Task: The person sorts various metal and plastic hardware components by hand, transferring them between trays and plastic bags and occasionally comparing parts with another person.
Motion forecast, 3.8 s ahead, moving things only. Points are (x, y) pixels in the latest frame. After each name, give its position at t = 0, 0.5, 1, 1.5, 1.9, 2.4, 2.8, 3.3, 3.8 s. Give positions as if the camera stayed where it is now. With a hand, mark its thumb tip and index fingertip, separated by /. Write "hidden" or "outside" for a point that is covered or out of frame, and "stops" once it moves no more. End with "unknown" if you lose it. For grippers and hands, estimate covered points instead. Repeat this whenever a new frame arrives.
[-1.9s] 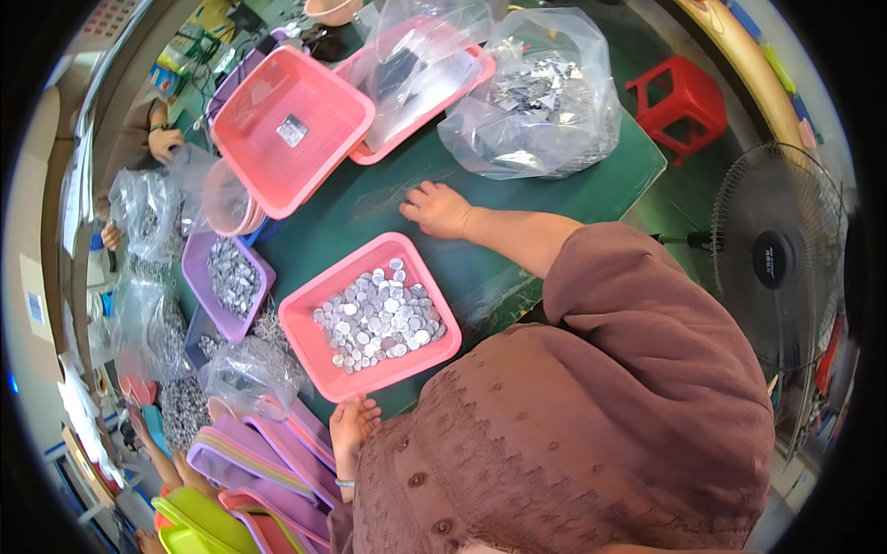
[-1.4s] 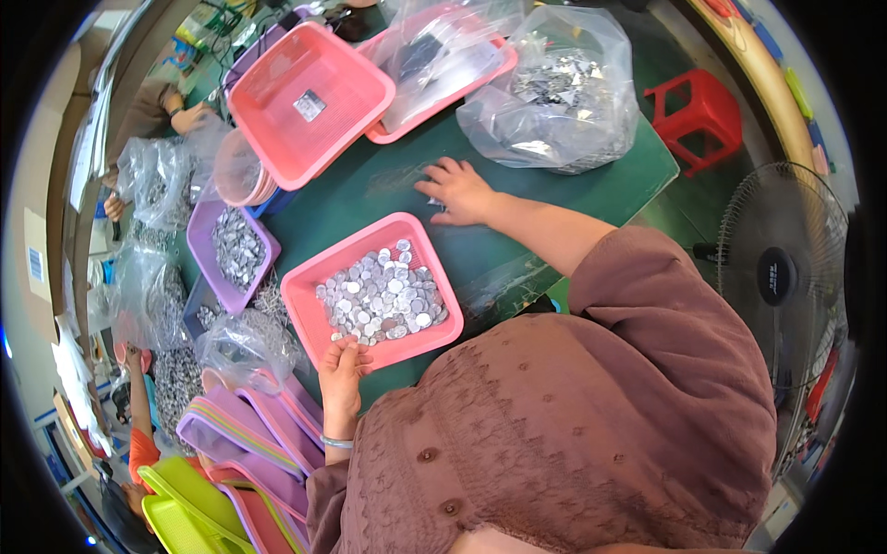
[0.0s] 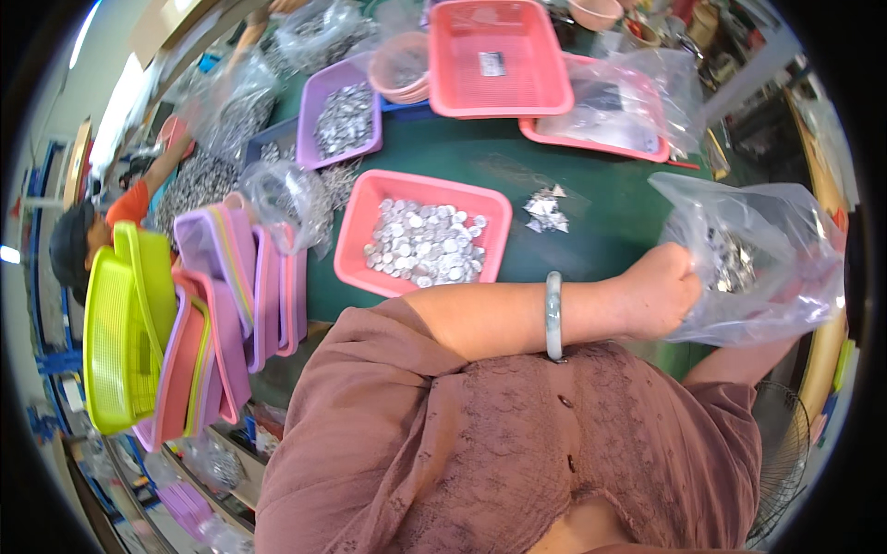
large clear bag of flat metal pieces: (741, 263) (496, 358) (262, 530) outside outside outside outside outside outside
left hand: (689, 281)/(689, 296) (342, 448)/(341, 460) outside outside outside outside outside outside outside
right hand: (825, 261)/(820, 254) (527, 198)/(503, 199) (148, 456)/(154, 456) outside outside outside outside outside outside

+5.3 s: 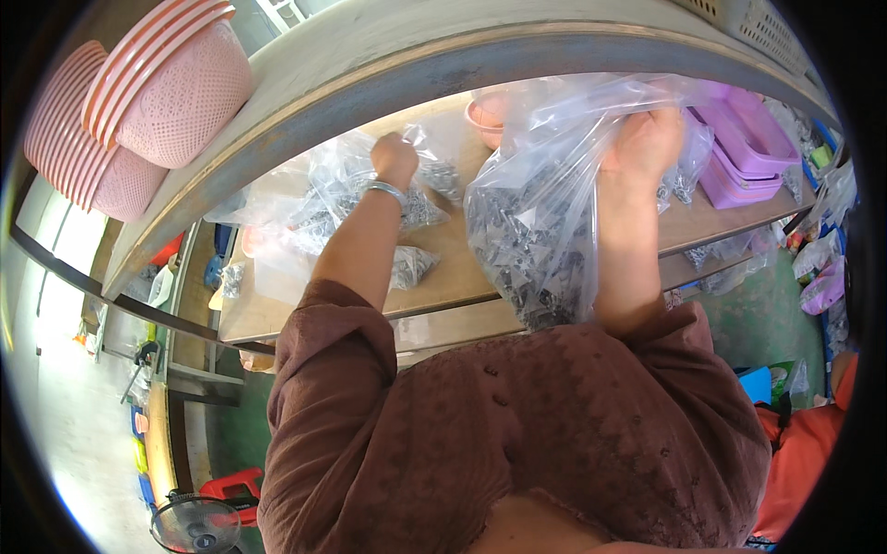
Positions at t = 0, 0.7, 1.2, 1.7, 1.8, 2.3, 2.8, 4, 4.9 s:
large clear bag of flat metal pieces: (541, 222) (523, 222) (527, 192) (502, 178) (496, 179) (461, 215) stops
medium clear bag of small metal parts: (337, 208) (377, 205) (377, 205) (377, 205) (377, 205) (377, 205) (381, 202) (317, 212) (317, 212)
clear bag of tiny silver parts: hidden hidden hidden hidden hidden hidden hidden (402, 162) (374, 181)
left hand: (403, 147)/(404, 146) (470, 272)/(474, 288) (467, 263)/(493, 262) (473, 194)/(462, 190) (469, 195)/(465, 191) (341, 221)/(344, 216) (346, 154)/(350, 152) (360, 101)/(357, 97) (358, 100)/(358, 84)
right hand: (653, 77)/(645, 73) (573, 80)/(574, 87) (430, 53)/(411, 51) (530, 28)/(519, 27) (529, 48)/(529, 52) (474, 155)/(469, 137) (422, 149)/(410, 117) (449, 82)/(451, 70) (415, 117)/(414, 119)

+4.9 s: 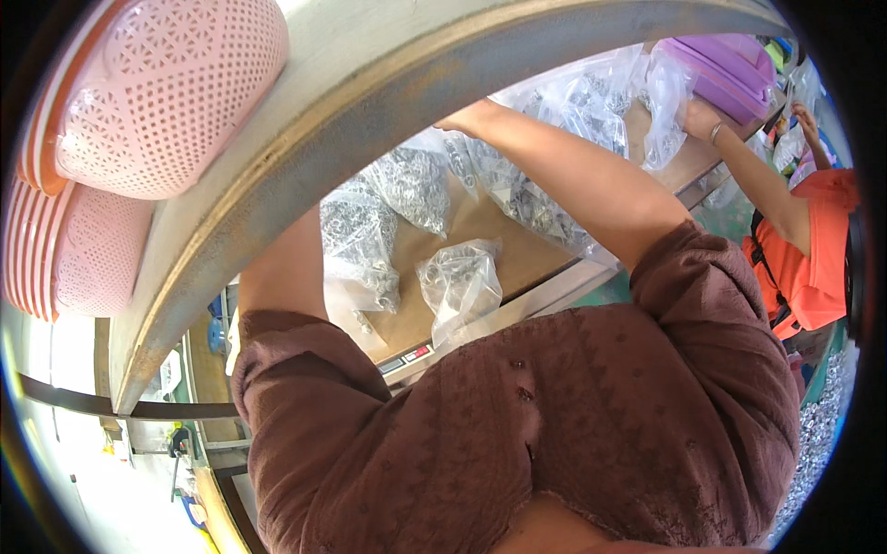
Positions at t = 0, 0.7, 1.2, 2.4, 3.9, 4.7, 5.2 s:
small clear bag of metal rings: (460, 284) (460, 284) (405, 226) (411, 263) (423, 251) stops
small clear bag of metal hooks: (464, 163) (461, 202) (476, 202) (485, 209) (472, 241) stops
left hand: (344, 99)/(337, 83) (423, 326)/(436, 269) (363, 208)/(376, 203) (368, 228)/(375, 231) (292, 343)/(263, 332) (337, 323)/(305, 311) (346, 336)/(299, 343)
right hand: (427, 99)/(422, 102) (429, 144)/(428, 148) (430, 122)/(433, 136) (463, 172)/(455, 176) (501, 294)/(480, 290) (518, 359)/(496, 335) (602, 376)/(590, 355)

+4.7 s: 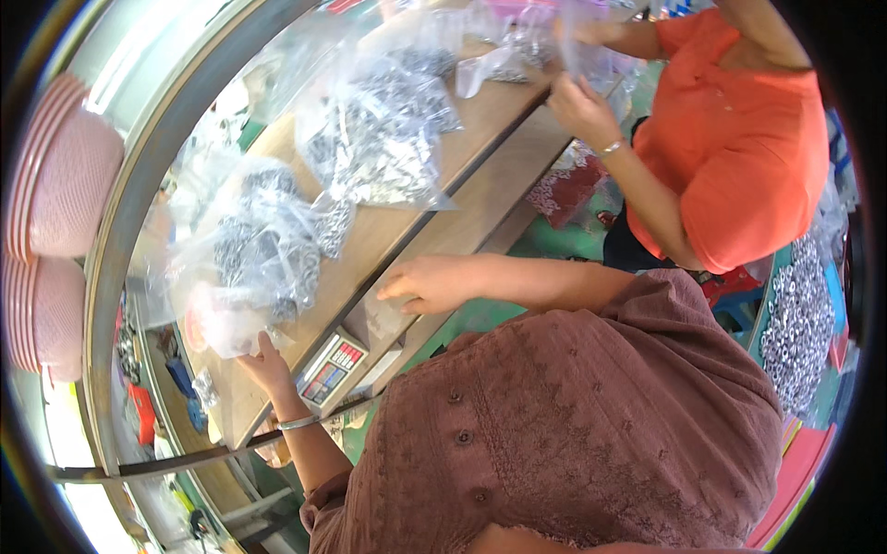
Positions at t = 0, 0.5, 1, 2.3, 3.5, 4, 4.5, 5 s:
small clear bag of metal pins: hidden hidden (475, 33) (475, 33) (587, 140) (730, 313) (758, 400) (721, 451)
left hand: (260, 332)/(235, 331) (276, 346)/(241, 365) (307, 364)/(268, 380) (389, 349)/(351, 336) (539, 174)/(594, 175) (677, 323)/(699, 327) (719, 412)/(740, 394) (732, 399)/(727, 443)
right hand: (409, 312)/(383, 297) (509, 307)/(491, 292) (535, 307)/(523, 291) (574, 139)/(585, 100) (638, 115)/(606, 116) (772, 329)/(758, 297) (782, 413)/(774, 378) outside/(755, 541)

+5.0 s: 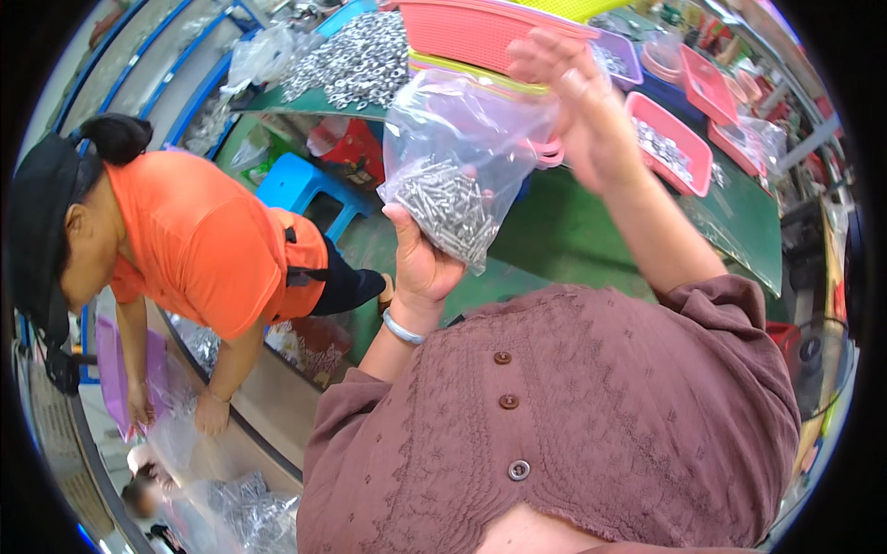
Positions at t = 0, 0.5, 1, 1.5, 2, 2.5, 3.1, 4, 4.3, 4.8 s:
small clear bag of metal pins: (452, 177) (511, 246) (507, 229) (499, 228) (399, 245) (393, 282) (398, 274) (338, 349) (319, 398) (322, 400)
metal pin: hidden hidden (565, 199) (592, 204) hidden hidden hidden (423, 250) (345, 303) (342, 285)
small silver metal fitting: hidden hidden hidden hidden hidden hidden (616, 81) (420, 224) (360, 277) (358, 264)
left hand: (383, 205)/(448, 166) (444, 224)/(506, 204) (437, 231)/(491, 208) (436, 227)/(487, 208) (384, 248)/(419, 236) (405, 243)/(442, 224) (417, 248)/(450, 223) (330, 381)/(340, 343) (318, 428)/(321, 393) (321, 429)/(322, 394)
right hand: (561, 71)/(534, 43) (503, 232)/(485, 208) (577, 178)/(559, 173) (566, 202)/(549, 180) (649, 172)/(644, 167) (601, 105)/(598, 103) (613, 87)/(613, 88) (428, 218)/(424, 229) (364, 271)/(364, 274) (362, 260)/(363, 262)

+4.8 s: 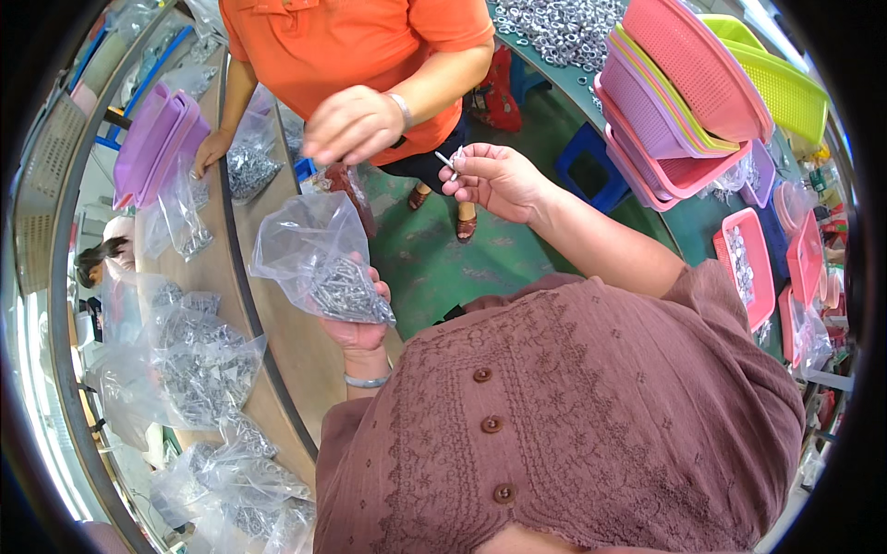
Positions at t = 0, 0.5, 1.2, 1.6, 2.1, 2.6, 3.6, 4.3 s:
small clear bag of metal pins: (326, 263) (328, 255) (331, 259) (328, 263) (330, 263) (342, 248) (365, 270) (343, 272)
small silver metal fitting: (457, 158) (468, 159) (473, 150) (458, 122) stops
left hand: (307, 290)/(331, 257) (312, 282)/(335, 251) (316, 286)/(339, 257) (311, 292)/(335, 260) (312, 292)/(337, 258) (311, 282)/(339, 244) (313, 280)/(343, 238) (314, 297)/(335, 264)
right hand: (458, 159)/(457, 162) (466, 167)/(468, 166) (476, 155)/(466, 157) (470, 163)/(460, 159) (474, 167)/(459, 162) (476, 174)/(460, 167) (369, 252)/(369, 243) (367, 152)/(366, 165)

